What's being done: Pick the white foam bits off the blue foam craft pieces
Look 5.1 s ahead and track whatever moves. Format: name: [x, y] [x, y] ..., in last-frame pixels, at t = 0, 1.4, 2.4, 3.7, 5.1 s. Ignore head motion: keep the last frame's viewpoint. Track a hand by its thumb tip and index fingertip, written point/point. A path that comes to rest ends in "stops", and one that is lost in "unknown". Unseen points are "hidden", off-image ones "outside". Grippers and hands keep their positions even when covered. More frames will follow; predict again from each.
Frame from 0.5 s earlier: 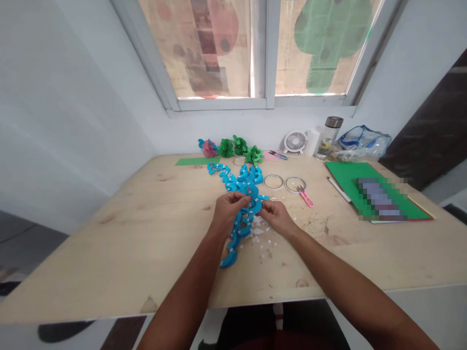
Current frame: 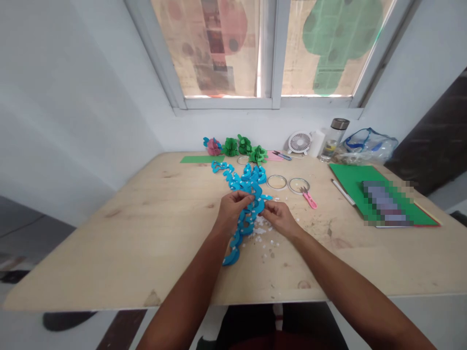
left hand: [255, 197]/[252, 200] [256, 198]/[250, 195] [260, 201]/[256, 197] stops
right hand: [259, 211]/[264, 218] [259, 210]/[264, 218] [262, 205]/[261, 209] [264, 203]/[264, 208] [262, 209]/[263, 212]

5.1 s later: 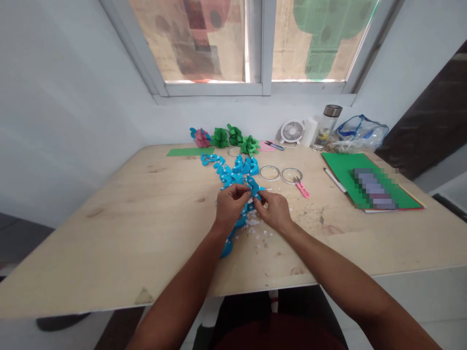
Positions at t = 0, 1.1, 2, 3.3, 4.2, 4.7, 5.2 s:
left hand: [252, 194]/[251, 191] [253, 196]/[255, 193] [254, 197]/[256, 196] [253, 193]/[253, 193] [253, 195]/[253, 200] [251, 194]/[251, 183] [249, 191]/[247, 182]

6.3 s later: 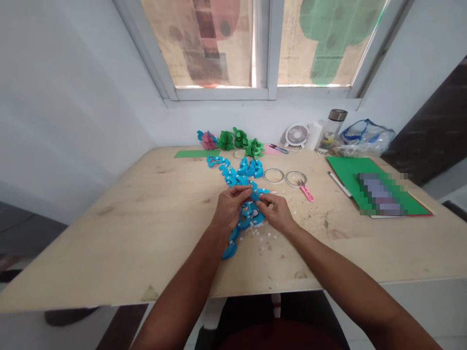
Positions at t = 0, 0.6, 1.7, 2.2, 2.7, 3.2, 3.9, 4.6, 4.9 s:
left hand: [253, 192]/[251, 189] [252, 192]/[249, 196] [251, 189]/[250, 190] [252, 192]/[254, 191] [250, 193]/[252, 196] [250, 193]/[252, 196] [246, 197]/[251, 197] [251, 195]/[255, 200] [250, 198]/[257, 199]
right hand: [258, 203]/[262, 212] [256, 203]/[263, 212] [259, 200]/[262, 210] [261, 200]/[255, 197] [260, 201]/[253, 199] [260, 202]/[253, 199] [263, 195]/[257, 192] [264, 193]/[260, 189] [265, 193]/[260, 189]

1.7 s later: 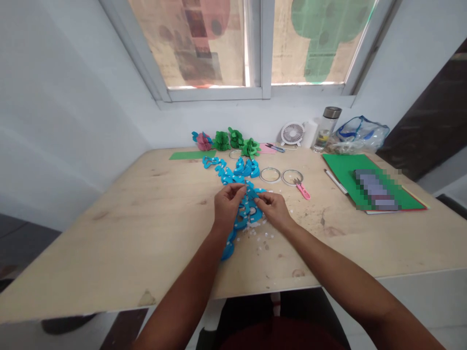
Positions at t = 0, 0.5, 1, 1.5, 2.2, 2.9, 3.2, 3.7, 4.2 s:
left hand: [246, 190]/[246, 190] [248, 192]/[250, 191] [246, 193]/[248, 196] [246, 193]/[248, 196] [242, 197]/[248, 197] [247, 195]/[252, 200] [246, 198]/[254, 199] [251, 198]/[254, 197] [258, 199]/[257, 204]
right hand: [255, 200]/[259, 209] [257, 200]/[252, 197] [256, 201]/[250, 199] [256, 201]/[249, 199] [259, 195]/[254, 192] stops

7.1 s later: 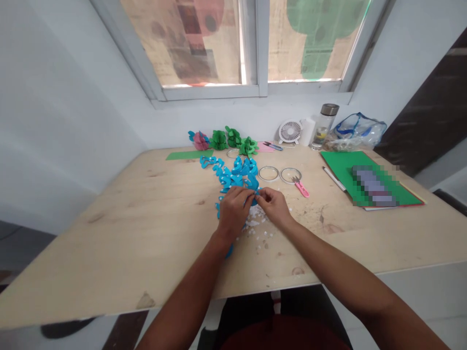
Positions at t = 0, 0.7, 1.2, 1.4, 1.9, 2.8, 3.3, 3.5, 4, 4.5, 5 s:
left hand: [253, 196]/[256, 196] [251, 197]/[254, 201] [242, 194]/[246, 192] [243, 194]/[248, 199] [252, 197]/[252, 197] [246, 196]/[250, 195] [246, 195]/[249, 196] [248, 194]/[251, 190] [257, 199]/[258, 191] [256, 198]/[255, 187] [252, 195]/[254, 194]
right hand: [255, 197]/[256, 201] [256, 200]/[254, 203] [256, 195]/[256, 199] [257, 192]/[257, 195] [259, 191]/[258, 192] [259, 190]/[259, 192] [259, 189]/[259, 192] [259, 190]/[258, 192] [259, 188]/[258, 191] [257, 192]/[260, 200] [257, 193]/[257, 199]

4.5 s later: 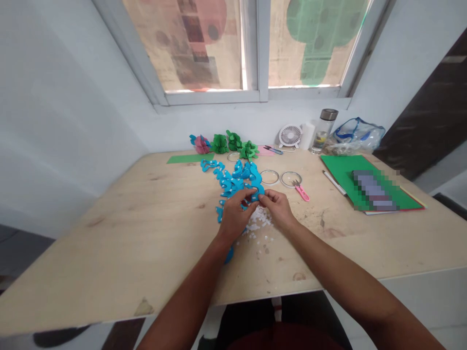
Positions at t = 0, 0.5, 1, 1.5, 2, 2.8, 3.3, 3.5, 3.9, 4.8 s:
left hand: [257, 202]/[256, 191] [253, 199]/[255, 198] [251, 198]/[254, 199] [253, 199]/[254, 197] [254, 199]/[255, 198] [254, 199]/[255, 202] [253, 199]/[255, 203] [251, 200]/[254, 201] [253, 200]/[254, 202] [253, 199]/[256, 198]

